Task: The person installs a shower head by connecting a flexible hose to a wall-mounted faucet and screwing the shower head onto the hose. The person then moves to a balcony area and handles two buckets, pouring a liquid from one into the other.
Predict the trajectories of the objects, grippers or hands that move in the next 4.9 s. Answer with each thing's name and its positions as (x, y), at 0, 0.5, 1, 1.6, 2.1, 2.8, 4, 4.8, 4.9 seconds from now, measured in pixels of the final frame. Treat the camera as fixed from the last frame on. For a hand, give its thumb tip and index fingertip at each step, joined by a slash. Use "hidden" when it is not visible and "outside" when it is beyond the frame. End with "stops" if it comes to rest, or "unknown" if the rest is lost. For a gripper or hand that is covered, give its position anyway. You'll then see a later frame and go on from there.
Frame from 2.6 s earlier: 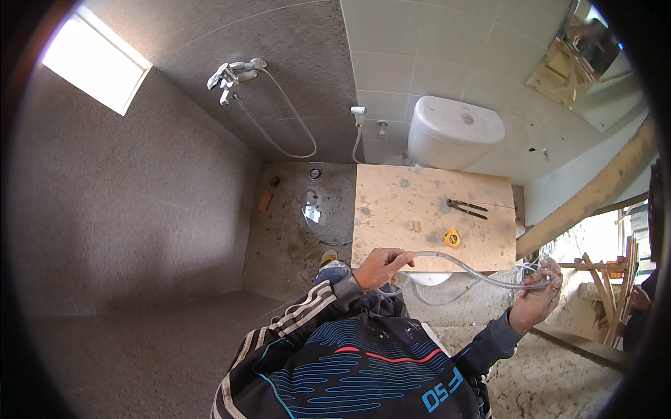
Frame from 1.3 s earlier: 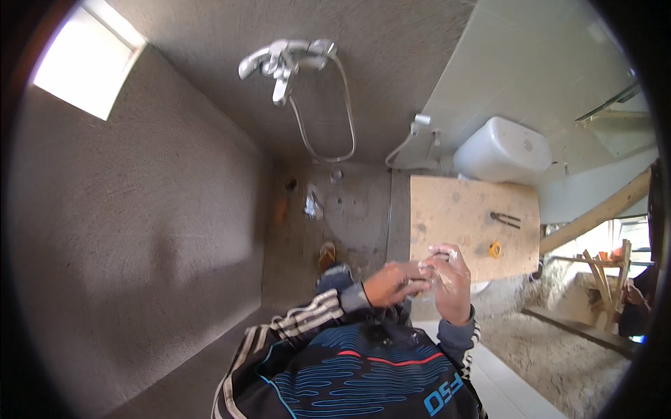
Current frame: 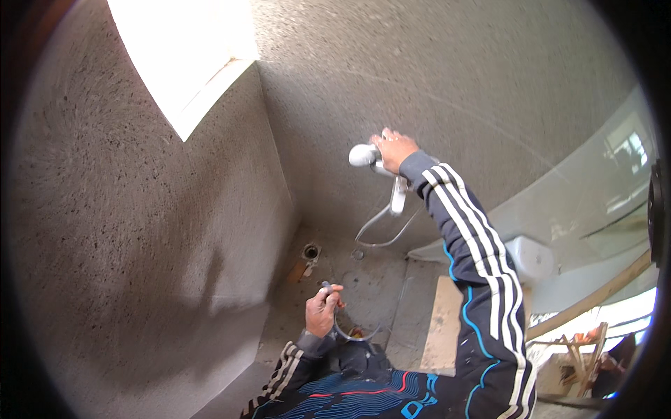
clear plastic tube: (341, 331) (333, 315) (385, 299) (378, 326) (380, 336) (393, 319) (364, 314) (342, 303) (341, 303)
chrome shower head with hose: (375, 156) (421, 118) (491, 201) (474, 272) (485, 284) (480, 272) (375, 228) (369, 153) (368, 156)
left hand: (334, 292)/(339, 288) (340, 264)/(348, 264) (412, 260)/(417, 255) (395, 305)/(401, 297) (405, 318)/(411, 311) (405, 327)/(410, 317) (377, 303)/(377, 296) (342, 284)/(352, 269) (341, 283)/(351, 267)
right hand: (385, 153)/(376, 138) (435, 133)/(433, 114) (485, 207)/(481, 210) (425, 299)/(441, 283) (472, 306)/(467, 298) (466, 305)/(455, 297) (379, 272)/(395, 253) (392, 144)/(394, 141) (390, 147)/(392, 144)

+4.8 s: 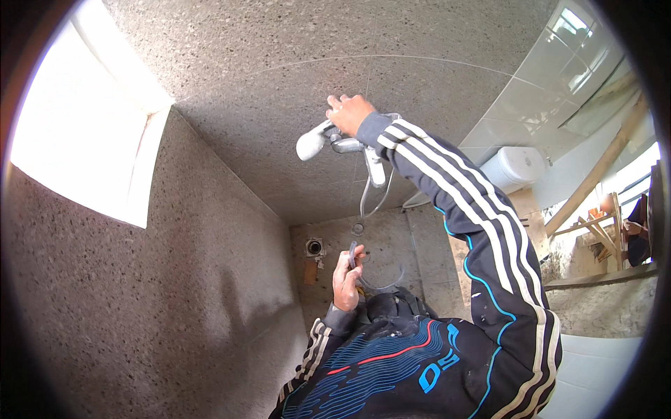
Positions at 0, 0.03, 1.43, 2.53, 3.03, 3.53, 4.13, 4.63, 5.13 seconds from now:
clear plastic tube: (367, 285) (366, 285) (387, 271) (373, 303) (339, 262) (377, 241) stops
chrome shower head with hose: (320, 136) (320, 140) (342, 132) (342, 132) (342, 132) (342, 132) hidden hidden hidden
white bidet sprayer with hose: (446, 167) (446, 167) (446, 167) (465, 215) (452, 244) (417, 260) (399, 254) stops
left hand: (358, 268)/(359, 249) (356, 267)/(357, 248) (374, 250)/(374, 249) (347, 296)/(348, 297) (310, 252)/(314, 249) (365, 239)/(369, 236) (369, 241)/(372, 239) (376, 242)/(382, 241) (372, 238)/(377, 238)
right hand: (337, 118)/(337, 114) (336, 121)/(337, 118) (436, 198)/(446, 197) (454, 215)/(461, 212) (436, 254)/(436, 253) (402, 271)/(402, 270) (391, 263)/(390, 262) stops

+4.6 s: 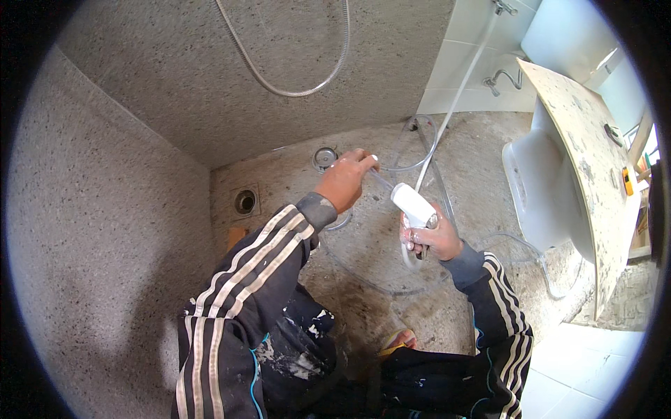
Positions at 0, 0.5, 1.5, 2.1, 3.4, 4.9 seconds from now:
clear plastic tube: (381, 178) (374, 178) (373, 175) stops
left hand: (358, 173)/(372, 169) (349, 166)/(360, 163) stops

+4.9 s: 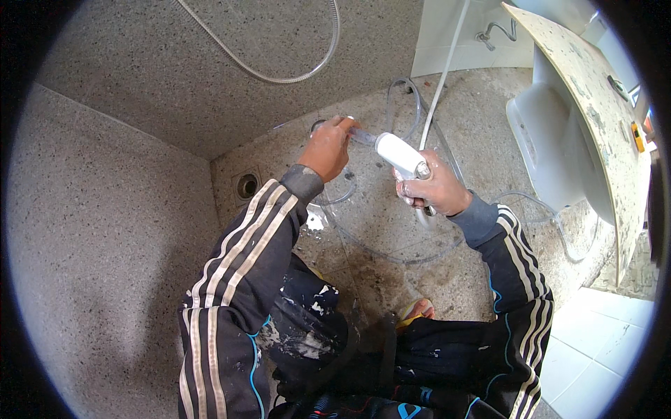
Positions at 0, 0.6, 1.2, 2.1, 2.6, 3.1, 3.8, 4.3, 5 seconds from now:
white bidet sprayer with hose: (403, 157) (402, 159) (403, 157) (402, 158) (400, 158) (400, 159) (399, 158) (400, 156) (424, 149)
left hand: (344, 137)/(353, 131) (342, 137)/(353, 129) (342, 136)/(353, 130) (343, 137)/(354, 131) (342, 136)/(353, 131) (344, 137)/(355, 130) (344, 136)/(354, 130) (344, 136)/(355, 130) (376, 143)/(363, 139)
right hand: (399, 186)/(401, 183) (398, 188)/(402, 184) (399, 187)/(402, 183) (398, 188)/(402, 185) (396, 186)/(398, 184) (397, 187)/(399, 185) (396, 189)/(394, 171) (397, 185)/(400, 184) (425, 178)/(420, 173)

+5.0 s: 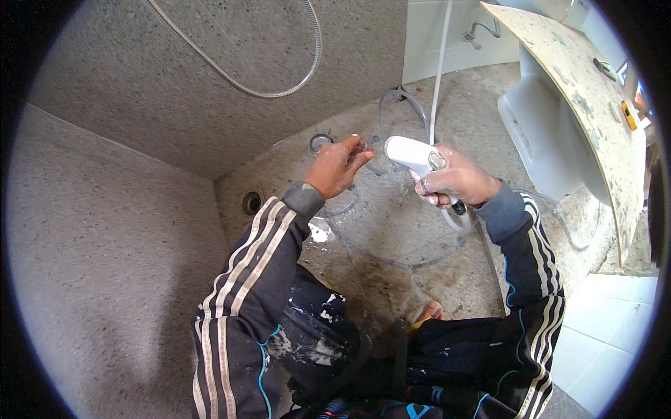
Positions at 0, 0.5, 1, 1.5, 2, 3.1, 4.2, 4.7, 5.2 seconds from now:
clear plastic tube: (367, 144) (367, 146) (355, 137) (266, 177) hidden hidden hidden hidden hidden
white bidet sprayer with hose: (416, 156) (421, 151) (451, 137) hidden hidden hidden hidden hidden hidden
left hand: (372, 154)/(359, 151) (366, 153)/(357, 150) (354, 131)/(351, 127) (209, 160)/(232, 151) unknown
right hand: (419, 183)/(415, 179) (426, 182)/(419, 177) (450, 171)/(444, 163) unknown

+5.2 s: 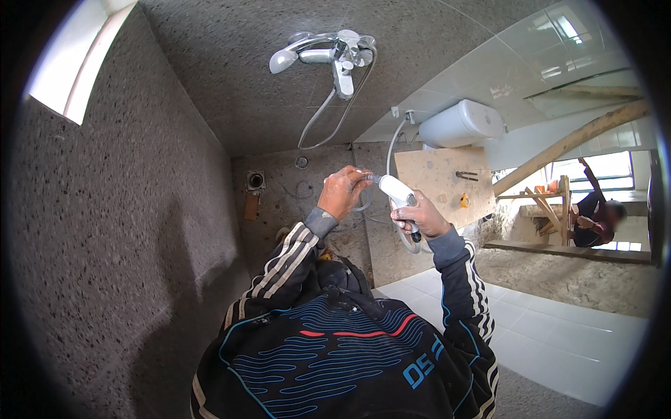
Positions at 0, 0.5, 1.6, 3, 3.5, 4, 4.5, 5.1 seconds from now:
clear plastic tube: (365, 189) (369, 187) (371, 187) hidden (373, 178) stops

